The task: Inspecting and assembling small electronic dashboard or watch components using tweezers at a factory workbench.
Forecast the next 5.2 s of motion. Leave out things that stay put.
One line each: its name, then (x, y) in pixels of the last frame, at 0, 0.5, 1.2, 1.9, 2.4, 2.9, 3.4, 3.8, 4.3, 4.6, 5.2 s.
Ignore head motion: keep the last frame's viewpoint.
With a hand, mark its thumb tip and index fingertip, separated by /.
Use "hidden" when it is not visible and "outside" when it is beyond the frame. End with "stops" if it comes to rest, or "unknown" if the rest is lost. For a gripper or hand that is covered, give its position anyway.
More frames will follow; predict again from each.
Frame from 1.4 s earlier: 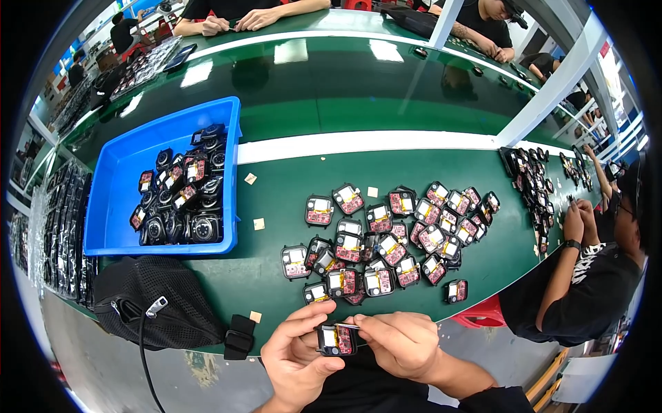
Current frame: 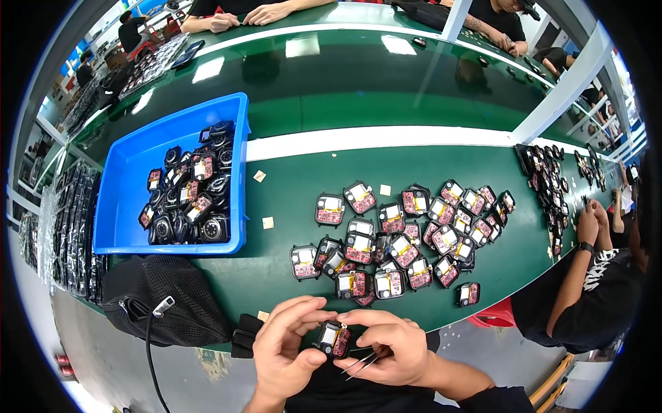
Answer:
metal tweezers: (362, 364) (361, 329) (359, 329) (356, 332) (312, 323) (308, 332) (341, 353) (331, 325) (333, 326) (334, 329) (338, 329)
black watch module with pink circuit board: (333, 340) (338, 344) (344, 343) (342, 346) (208, 287) (198, 180) (203, 171) stops
black watch module with pink circuit board: (304, 262) (304, 262) (304, 262) (304, 262) (304, 262) (313, 315) (306, 337) (306, 337) (308, 339) (310, 343) (315, 343)
left hand: (326, 360)/(313, 301) (356, 370)/(334, 317) (356, 371)/(336, 316) (357, 371)/(335, 317) (233, 306)/(190, 270) (201, 247)/(188, 234) (327, 364)/(306, 308) (321, 363)/(302, 307) (326, 365)/(306, 311) (328, 367)/(307, 314) (334, 366)/(309, 312)
right hand: (335, 361)/(359, 337) (358, 336)/(369, 321) (365, 333)/(375, 325) (361, 337)/(368, 329) (317, 331)/(322, 292) (317, 336)/(325, 318) (322, 359)/(337, 340) (344, 330)/(339, 320) (347, 332)/(341, 322) (346, 334)/(344, 324) (351, 334)/(347, 324)

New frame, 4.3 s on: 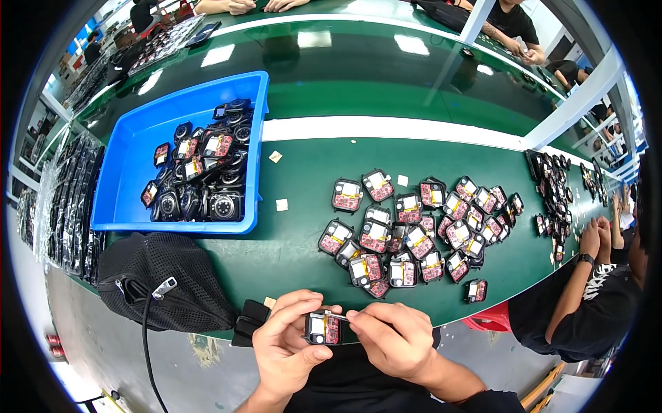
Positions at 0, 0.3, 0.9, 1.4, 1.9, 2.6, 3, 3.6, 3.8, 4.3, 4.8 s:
black watch module with pink circuit board: (324, 328) (326, 332) (331, 333) (330, 332) (331, 334) (335, 331) (334, 331) (335, 330) (334, 330) (338, 327) (343, 330)
left hand: (335, 357)/(315, 300) (337, 359)/(317, 303) (343, 358)/(318, 301) (343, 355)/(318, 300) (344, 356)/(320, 300) (351, 351)/(322, 296) (347, 352)/(321, 298) (348, 350)/(325, 297) (348, 350)/(325, 298) (352, 348)/(325, 300) (355, 348)/(331, 299)
right hand: (355, 323)/(351, 313) (354, 326)/(354, 314) (359, 326)/(358, 314) (362, 324)/(354, 313) (374, 327)/(360, 314) (365, 324)/(358, 313) (364, 322)/(361, 313) (361, 322)/(362, 314) (362, 322)/(362, 313) (367, 324)/(360, 312) (371, 325)/(361, 312)

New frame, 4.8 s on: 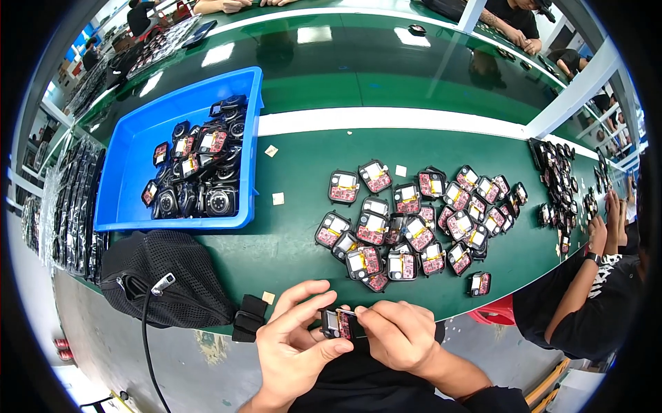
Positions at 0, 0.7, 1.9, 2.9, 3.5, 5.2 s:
right hand: (371, 320)/(360, 306) (368, 315)/(363, 305) (364, 316)/(365, 308) (364, 316)/(365, 307) (363, 316)/(360, 307) (365, 307)/(371, 299)

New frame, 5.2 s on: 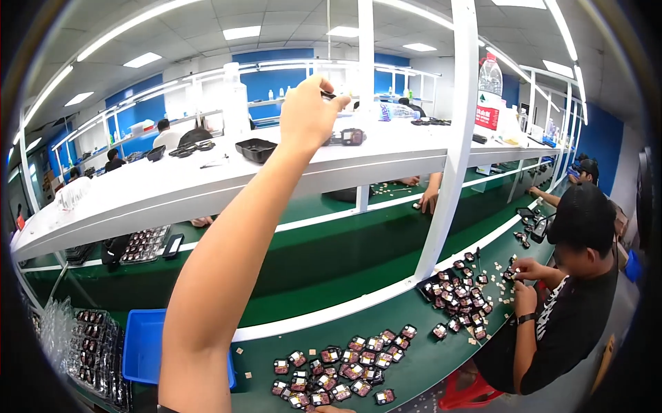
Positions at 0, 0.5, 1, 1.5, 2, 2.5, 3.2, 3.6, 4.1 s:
metal tweezers: hidden (303, 412) outside outside outside outside stops
black watch module with pink circuit board: (299, 400) (299, 400) (299, 400) (306, 410) outside (275, 411) stops
left hand: (349, 101)/(329, 96) (348, 143)/(333, 129) (266, 412)/(259, 407) unknown

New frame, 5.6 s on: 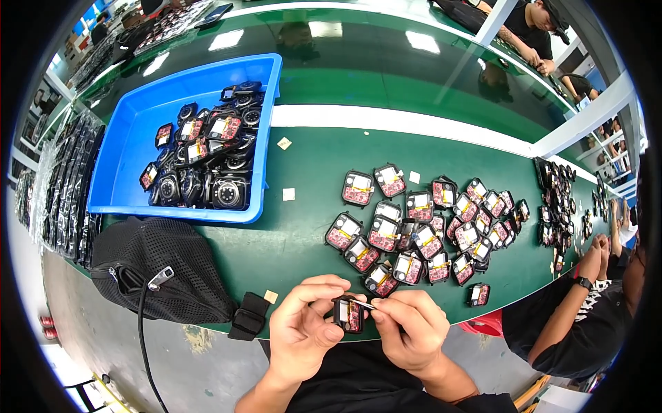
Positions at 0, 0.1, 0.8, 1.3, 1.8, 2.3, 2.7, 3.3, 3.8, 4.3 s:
left hand: (337, 332)/(335, 287) (336, 332)/(335, 287) (329, 327)/(334, 286) (328, 327)/(332, 287) (330, 327)/(332, 286) (321, 322)/(330, 283) (318, 323)/(329, 282) (314, 323)/(329, 283) (316, 323)/(328, 282) (320, 326)/(329, 284)

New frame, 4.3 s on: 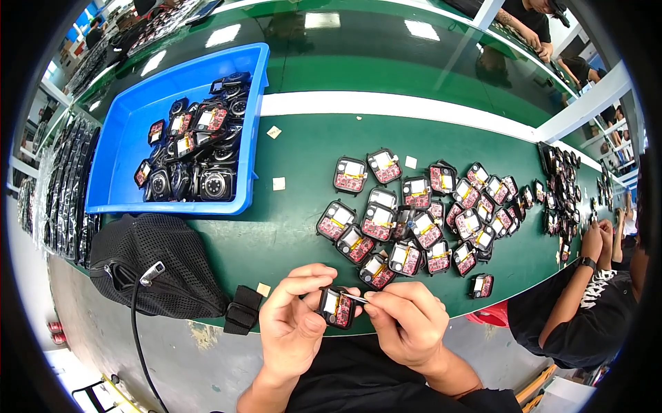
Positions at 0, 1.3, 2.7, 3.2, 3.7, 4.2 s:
metal tweezers: (357, 298) (356, 294) (404, 340) (377, 308) (362, 301) (362, 303)
black watch module with pink circuit board: (337, 308) (343, 305) (180, 148) stops
black watch module with pink circuit board: (376, 272) (376, 272) (373, 321) (340, 312) (347, 316) (345, 315)
left hand: (311, 321)/(323, 276) (334, 324)/(328, 276) (345, 346)/(336, 286) (329, 331)/(332, 279) (330, 334)/(340, 281) (330, 334)/(340, 279)
right hand: (366, 303)/(372, 295) (364, 298)/(369, 290) (356, 343)/(389, 316) (359, 316)/(381, 295) (367, 306)/(375, 298) (371, 306)/(376, 300)

